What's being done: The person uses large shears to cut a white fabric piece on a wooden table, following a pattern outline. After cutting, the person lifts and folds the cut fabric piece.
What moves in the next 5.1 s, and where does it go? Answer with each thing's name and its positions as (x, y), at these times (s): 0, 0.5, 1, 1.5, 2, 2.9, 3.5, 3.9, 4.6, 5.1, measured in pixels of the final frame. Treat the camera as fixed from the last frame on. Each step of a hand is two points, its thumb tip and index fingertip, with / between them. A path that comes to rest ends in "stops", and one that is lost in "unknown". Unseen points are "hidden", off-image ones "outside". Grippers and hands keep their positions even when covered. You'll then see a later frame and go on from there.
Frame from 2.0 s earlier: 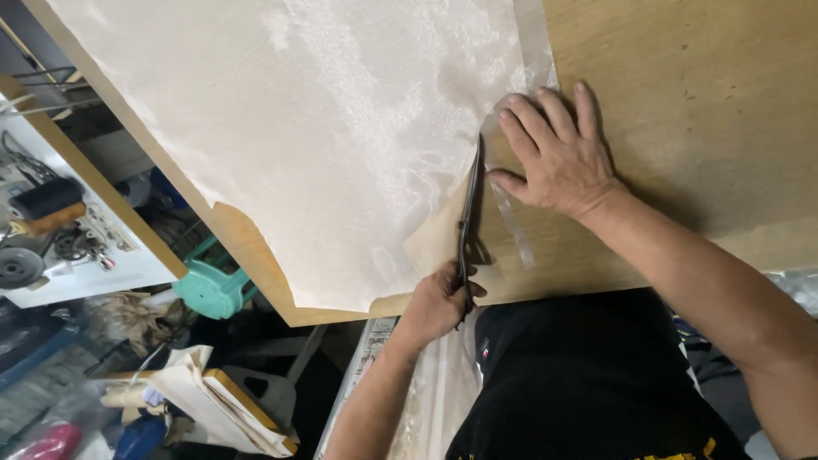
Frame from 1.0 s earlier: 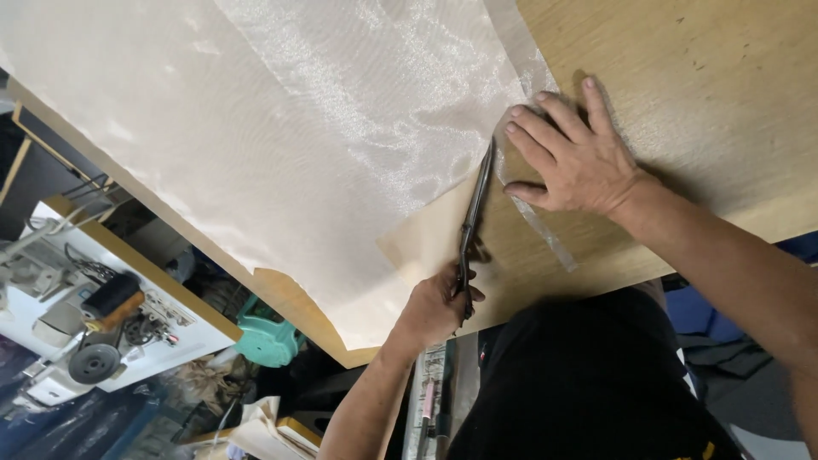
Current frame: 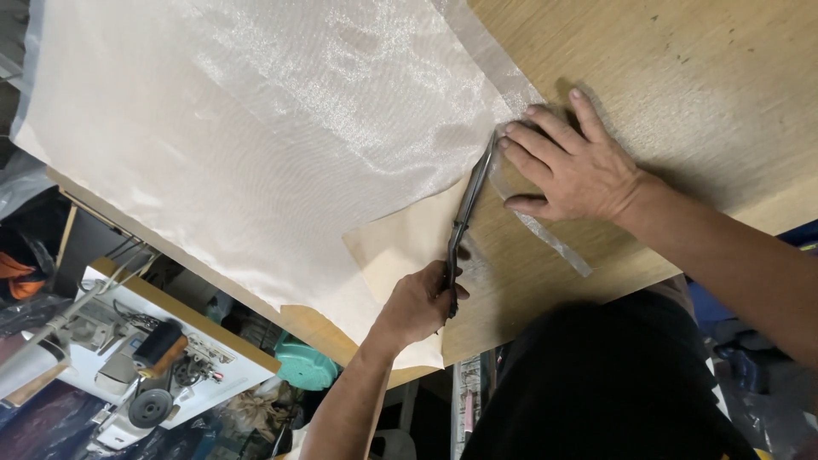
large metal shears: (459, 227) (459, 218) (462, 224) (475, 329) (577, 326) (651, 254) (646, 244) (643, 245) (645, 240) (635, 246)
white fabric piece: (268, 121) (268, 121) (268, 121) (268, 121) (394, 287) (477, 281) stops
left hand: (441, 294)/(462, 276) (438, 284)/(464, 255) (444, 293)/(467, 271) (499, 391)/(504, 364) (610, 389)/(598, 389) (742, 291)/(731, 291) (744, 276)/(729, 241) (740, 274)/(728, 244) (744, 268)/(732, 240) (730, 275)/(719, 243)
right hand: (500, 213)/(503, 139) (501, 211)/(504, 137) (504, 214)/(505, 141) (486, 257)/(475, 186) (533, 189)/(497, 169) (551, 189)/(513, 162) stops

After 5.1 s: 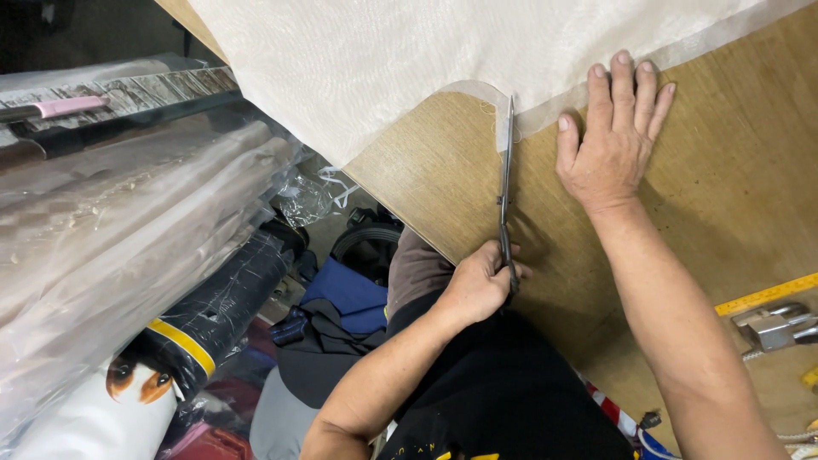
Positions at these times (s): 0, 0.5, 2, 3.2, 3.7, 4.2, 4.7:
large metal shears: (504, 202) (505, 203) (409, 136) (465, 137) (490, 127) (522, 114) (539, 99)
left hand: (517, 269)/(521, 254) (516, 270)/(523, 259) (356, 184)/(342, 162) (427, 195)/(416, 201) (448, 180)/(438, 186) (476, 167)/(464, 174) (489, 161)/(476, 162)
right hand: (566, 114)/(597, 64) (567, 115)/(598, 65) (491, 173)/(516, 159) (511, 132)/(527, 126) stops

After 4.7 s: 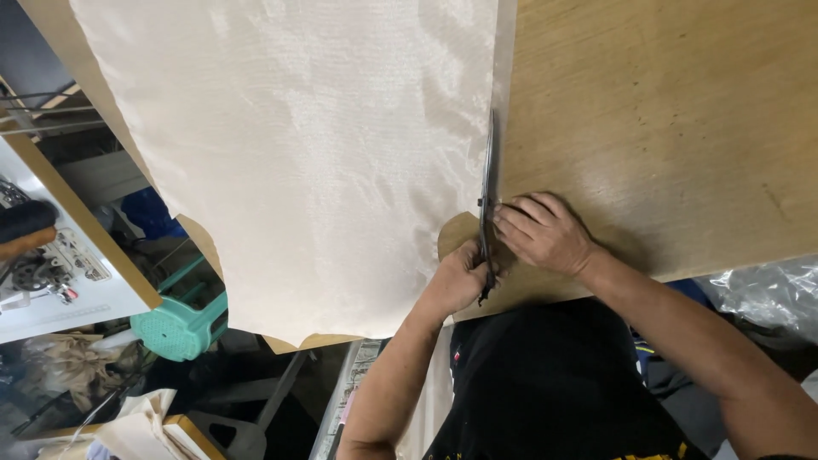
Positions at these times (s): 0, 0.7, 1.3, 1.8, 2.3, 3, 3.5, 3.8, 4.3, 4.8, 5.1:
large metal shears: (484, 203) (487, 178) (491, 145) (492, 122) (492, 113) (497, 71) (500, 41) (501, 21) outside outside outside
left hand: (501, 264)/(501, 265) (506, 237)/(509, 239) (507, 208)/(509, 212) (507, 188)/(509, 190) (516, 183)/(514, 184) (517, 148)/(513, 157) (521, 116)/(523, 126) (520, 98)/(520, 106) (522, 72)/(523, 80) (523, 42)/(525, 51) (522, 34)/(524, 42)
right hand: (495, 234)/(497, 221) (502, 235)/(502, 223) (499, 231)/(508, 228) (495, 229)/(500, 222) (479, 233)/(499, 216) (482, 232)/(474, 201) stops

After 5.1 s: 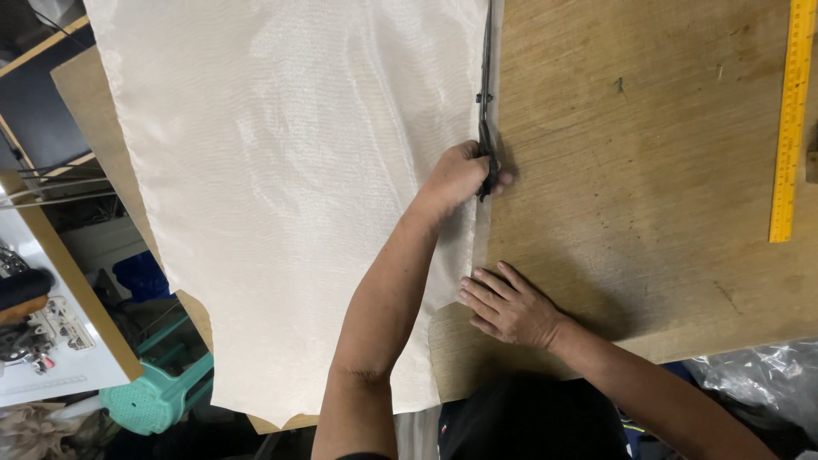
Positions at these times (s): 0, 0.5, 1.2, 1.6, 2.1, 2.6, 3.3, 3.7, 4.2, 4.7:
large metal shears: (483, 98) (483, 78) (486, 72) (374, 187) (274, 247) (298, 192) (241, 191) (423, 351) (503, 419) (536, 412)
white fabric piece: (304, 192) (304, 192) (304, 192) (304, 192) (304, 192) (404, 170) (350, 199) (379, 287) stops
long sheer fabric strip: (483, 217) (483, 217) (483, 217) (557, 261) hidden hidden hidden hidden hidden hidden
left hand: (499, 161)/(501, 165) (501, 142)/(501, 144) (496, 139)/(494, 138) (396, 249)/(389, 244) (313, 285)/(297, 287) (319, 246)/(302, 247) (282, 244)/(263, 245) (433, 402)/(423, 400) outside (558, 459)/(535, 456)
right hand: (469, 320)/(459, 292) (469, 321)/(459, 291) (473, 323)/(463, 292) (560, 385)/(556, 357) (516, 308)/(510, 288) (486, 328)/(491, 292) (466, 306)/(474, 259) (607, 329)/(608, 303) (573, 361)/(559, 324) (626, 318)/(611, 303)

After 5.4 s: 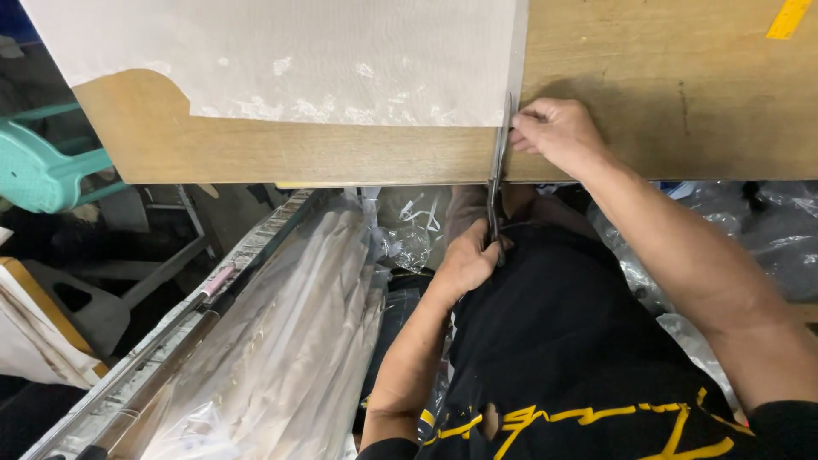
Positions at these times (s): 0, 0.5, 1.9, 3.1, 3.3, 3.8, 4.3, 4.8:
large metal shears: (495, 185) (498, 182) (500, 144) (510, 81) (511, 72) (517, 21) outside outside
narrow sheer fabric strip: (519, 57) (521, 51) outside stops
left hand: (504, 241)/(497, 242) (504, 242)/(513, 235) (508, 207)/(519, 193) (520, 150)/(524, 154) (523, 140)/(527, 139) (531, 99)/(536, 108) (527, 70)/(534, 73) (533, 35)/(540, 39)
right hand: (516, 119)/(514, 121) (514, 119)/(512, 123) (516, 111)/(566, 40) stops

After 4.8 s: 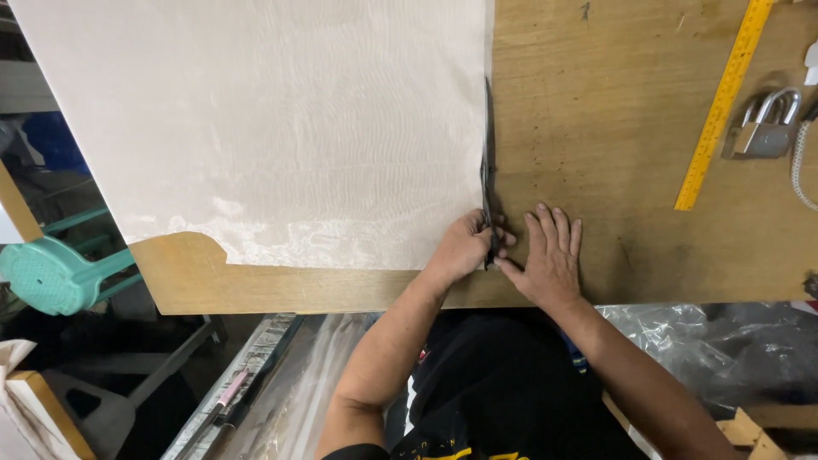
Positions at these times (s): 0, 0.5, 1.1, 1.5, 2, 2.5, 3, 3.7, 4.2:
large metal shears: (487, 170) (489, 141) (491, 104) (490, 77) (489, 50) (489, 23) outside outside outside
left hand: (501, 228)/(508, 223) (495, 201)/(503, 199) (500, 168)/(506, 164) (500, 144)/(506, 143) (503, 118)/(507, 121) (506, 92)/(509, 97) (507, 68)/(511, 71) (510, 29)/(512, 35) (507, 20)/(512, 26)

